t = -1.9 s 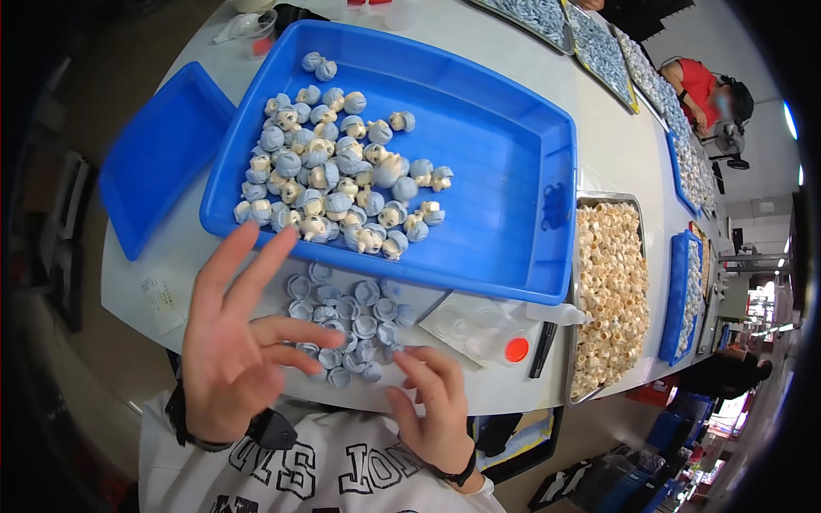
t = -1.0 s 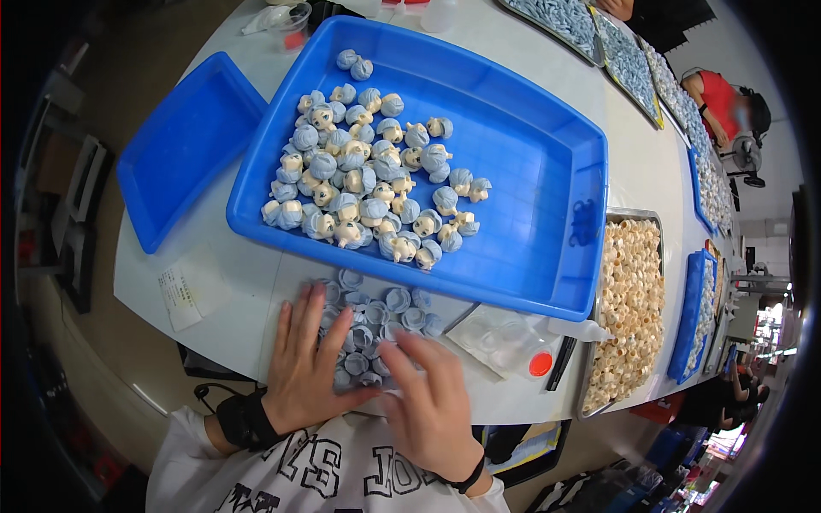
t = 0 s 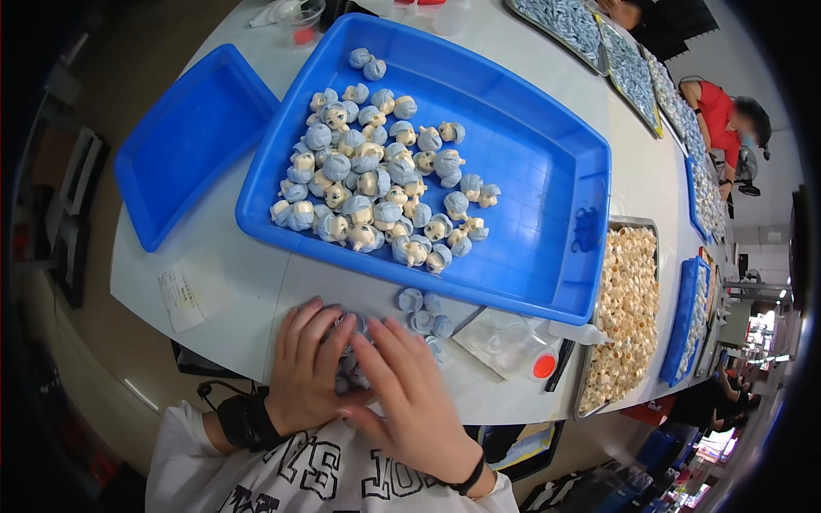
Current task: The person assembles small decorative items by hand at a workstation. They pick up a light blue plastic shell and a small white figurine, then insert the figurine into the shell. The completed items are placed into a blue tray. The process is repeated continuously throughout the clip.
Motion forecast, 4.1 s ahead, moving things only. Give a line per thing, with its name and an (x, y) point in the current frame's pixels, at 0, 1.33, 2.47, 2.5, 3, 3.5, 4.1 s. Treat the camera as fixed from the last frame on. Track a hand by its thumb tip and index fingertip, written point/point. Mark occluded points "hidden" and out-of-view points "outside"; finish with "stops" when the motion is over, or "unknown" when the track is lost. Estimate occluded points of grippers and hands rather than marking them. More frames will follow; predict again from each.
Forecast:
bunch of light blue plastic shells: (349, 353) hidden (326, 375) (334, 376) (398, 378) (376, 359) hidden
light blue plastic shell: hidden hidden hidden hidden hidden (419, 419) (452, 422)
left hand: (370, 380)/(350, 322) (342, 368)/(347, 352) (338, 401)/(337, 355) (346, 400)/(346, 355) (400, 368)/(419, 344) (357, 309)/(381, 330) (406, 400)/(421, 380)
right hand: (348, 403)/(363, 335) (384, 391)/(385, 377) (369, 418)/(372, 391) (370, 424)/(378, 397) (389, 412)/(399, 396) (408, 422)/(423, 402) (447, 419)/(457, 412)

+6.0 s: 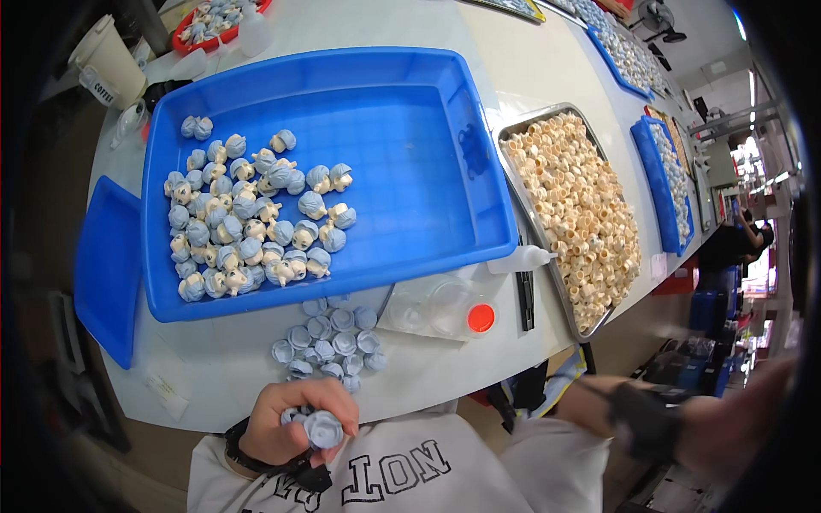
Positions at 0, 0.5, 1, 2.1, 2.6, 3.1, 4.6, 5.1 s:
bunch of light blue plastic shells: (299, 419) (288, 415) (312, 436) (330, 433) (315, 404) (311, 406) (351, 405) (342, 418)
light blue plastic shell: (323, 430) (294, 394) (342, 451) (361, 449) (348, 411) (342, 420) (381, 412) (377, 426)
small white figurine head: hidden hidden hidden (424, 441) (500, 325) (498, 325) (394, 414) (392, 428)
left hand: (294, 423)/(355, 419) (245, 389)/(324, 389) (316, 455)/(356, 437) (357, 467)/(381, 438) (336, 426)/(351, 384) (325, 432)/(340, 396) (378, 419)/(389, 364) (368, 425)/(384, 413)

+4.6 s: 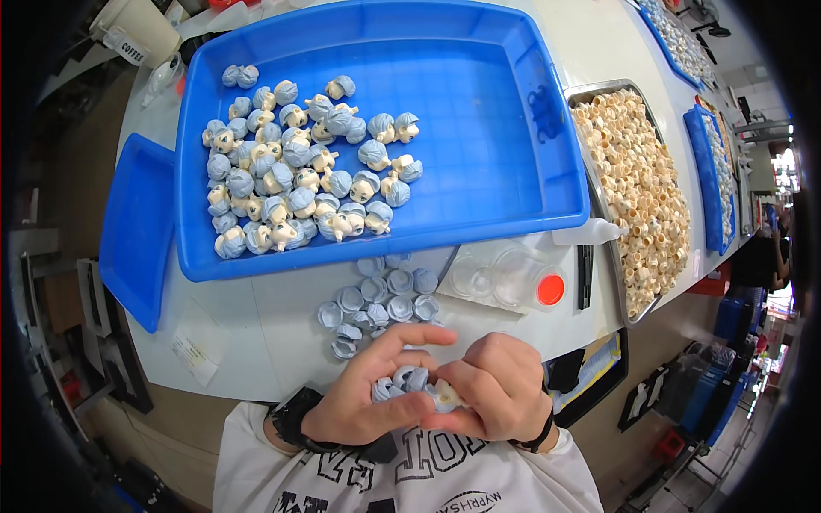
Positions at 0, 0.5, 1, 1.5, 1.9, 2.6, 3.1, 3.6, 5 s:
bunch of light blue plastic shells: (399, 383) (387, 398) (292, 336) (344, 359) (353, 384) (364, 370) (358, 374) (363, 375) (396, 393)
light blue plastic shell: (432, 392) (426, 408) hidden hidden hidden hidden hidden hidden hidden
light blue plastic shell: hidden hidden hidden (350, 337) (367, 353) (390, 370) (386, 378) (393, 380) (442, 393)
small white figurine head: hidden hidden hidden hidden (692, 311) (504, 379) (562, 303) (558, 298) (459, 399)
left hand: (434, 403)/(441, 337) (418, 407)/(432, 392) (247, 288)/(308, 276) (346, 361)/(365, 317) (360, 371)/(382, 335) (379, 380)/(403, 350) (361, 386)/(402, 352) (370, 392)/(410, 359) (442, 419)/(445, 373)
right hand: (416, 413)/(446, 372) (420, 430)/(443, 371) (655, 337)/(663, 311) (633, 204)/(636, 194) (675, 316)/(691, 291) (499, 389)/(511, 368) (564, 317)/(572, 288) (561, 314)/(564, 289) (469, 407)/(468, 390)

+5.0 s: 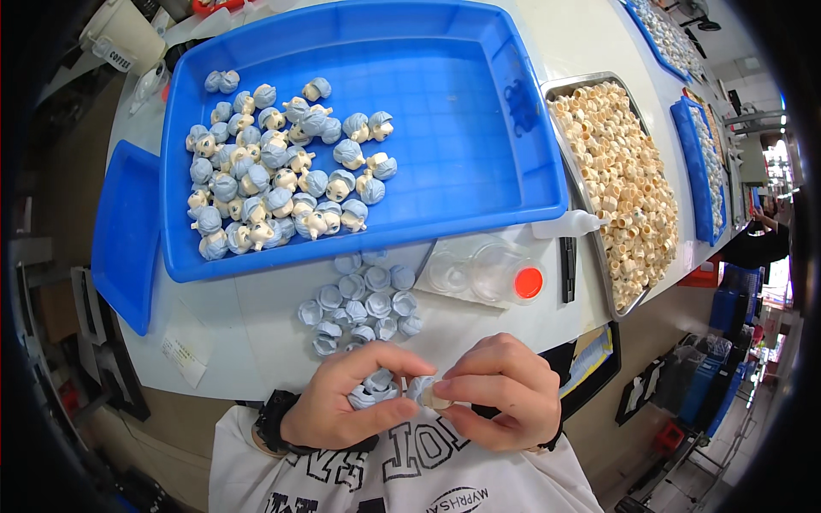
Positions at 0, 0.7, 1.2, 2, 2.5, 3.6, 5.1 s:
bunch of light blue plastic shells: (373, 389) (364, 378) (339, 376) (296, 370) (319, 385) (353, 390) (381, 397)
small white figurine head: (437, 395) (418, 382) (422, 397) hidden hidden hidden hidden
light blue plastic shell: hidden hidden hidden hidden (337, 355) (390, 370) (394, 372)
small white figurine head: hidden hidden hidden hidden hidden (430, 383) (409, 382)
left hand: (419, 414)/(423, 369) (391, 374)/(418, 366) (399, 394)/(421, 382) (276, 343)/(319, 328) (348, 378)/(365, 340) (380, 375)/(398, 350) (389, 376)/(428, 353)
right hand: (449, 403)/(444, 385) (389, 397)/(402, 348) (386, 410)/(407, 362) (651, 246)/(655, 229) (619, 189)/(625, 187) (430, 396)/(423, 387) (425, 396)/(417, 382)

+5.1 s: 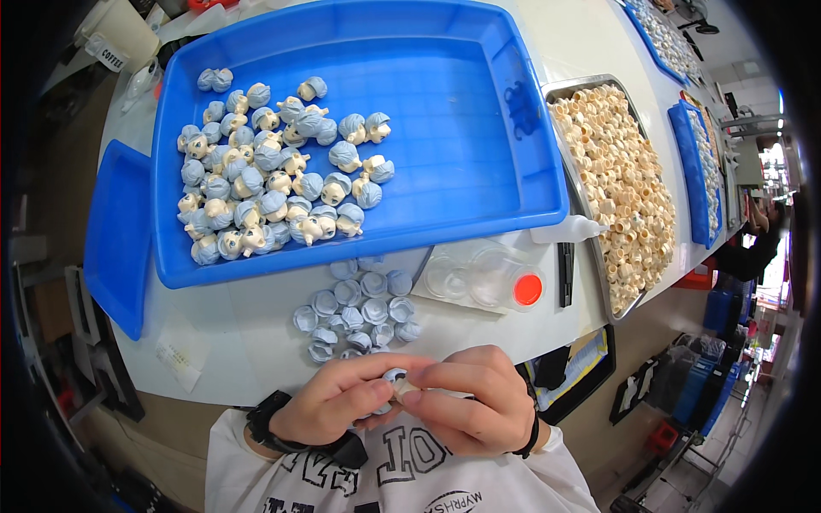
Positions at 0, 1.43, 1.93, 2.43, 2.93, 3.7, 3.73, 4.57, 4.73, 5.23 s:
bunch of light blue plastic shells: (378, 405) (328, 373) (350, 371) (357, 381) (358, 385) (358, 391) (358, 392) (260, 357) (255, 356) (308, 380)
light blue plastic shell: (391, 380) (356, 363) (393, 368) (409, 377) (411, 381) (397, 404) (398, 405) (232, 281) hidden hidden
small white figurine head: (407, 390) (537, 300) (543, 322) (424, 387) (424, 375) (415, 400) (415, 401) (218, 272) hidden hidden
left hand: (386, 384)/(425, 359) (333, 377)/(368, 338) (373, 383)/(400, 346) (407, 398)/(417, 355) (393, 362)/(420, 370) (396, 421)/(405, 392) (396, 420)/(405, 391) (216, 306)/(278, 269) (221, 303)/(263, 258) (281, 317)/(346, 330)
right hand: (423, 403)/(416, 392) (541, 315)/(552, 294) (525, 338)/(555, 318) (431, 395)/(434, 377) (393, 394)/(416, 341) (387, 431)/(395, 370) (386, 432)/(394, 370) (427, 440)/(482, 359) (491, 420)/(532, 366) (616, 215)/(618, 197)

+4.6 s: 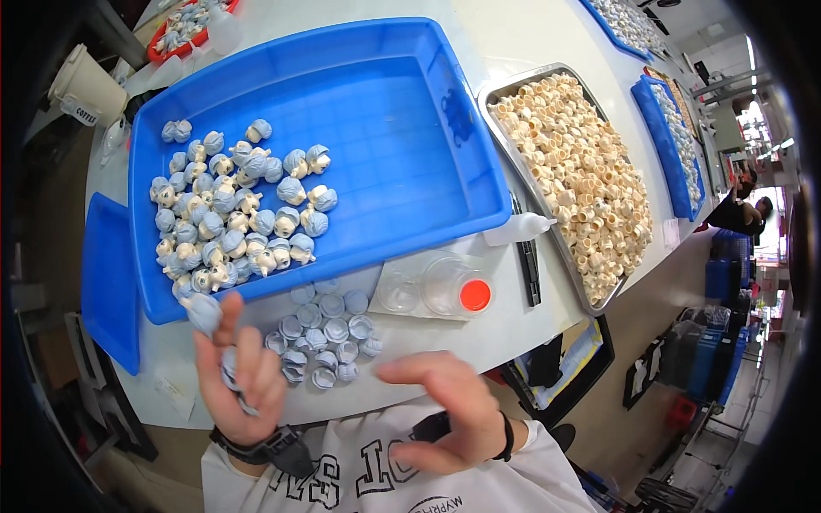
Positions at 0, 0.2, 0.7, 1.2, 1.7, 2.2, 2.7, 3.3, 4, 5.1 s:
bunch of light blue plastic shells: (235, 378) (231, 378) (277, 397) (305, 405) (306, 403) (315, 412) (315, 400) (342, 409) (342, 406) hidden
light blue plastic shell: hidden hidden (281, 364) (332, 387) (333, 404) (343, 412) (354, 392) (384, 405) (372, 391) (367, 417)
small white figurine head: hidden hidden hidden (615, 249) (508, 305) (491, 301) (498, 305) (407, 413) (387, 393) (386, 417)
left hand: (194, 336)/(243, 299) (198, 334)/(229, 291) (250, 342)/(304, 350) (311, 393)/(359, 363) (351, 432)/(330, 381) (360, 436)/(372, 397) (349, 411)/(367, 371) (396, 426)/(387, 381) (373, 411)/(373, 337) (348, 431)/(395, 374)
right hand: (387, 448)/(411, 368) (447, 427)/(472, 373) (579, 206)/(579, 187) (606, 256)/(619, 237) (506, 319)/(518, 287) (493, 318)/(501, 287) (496, 321)/(509, 294) (414, 424)/(407, 389) (388, 422)/(379, 371) (362, 448)/(358, 385)

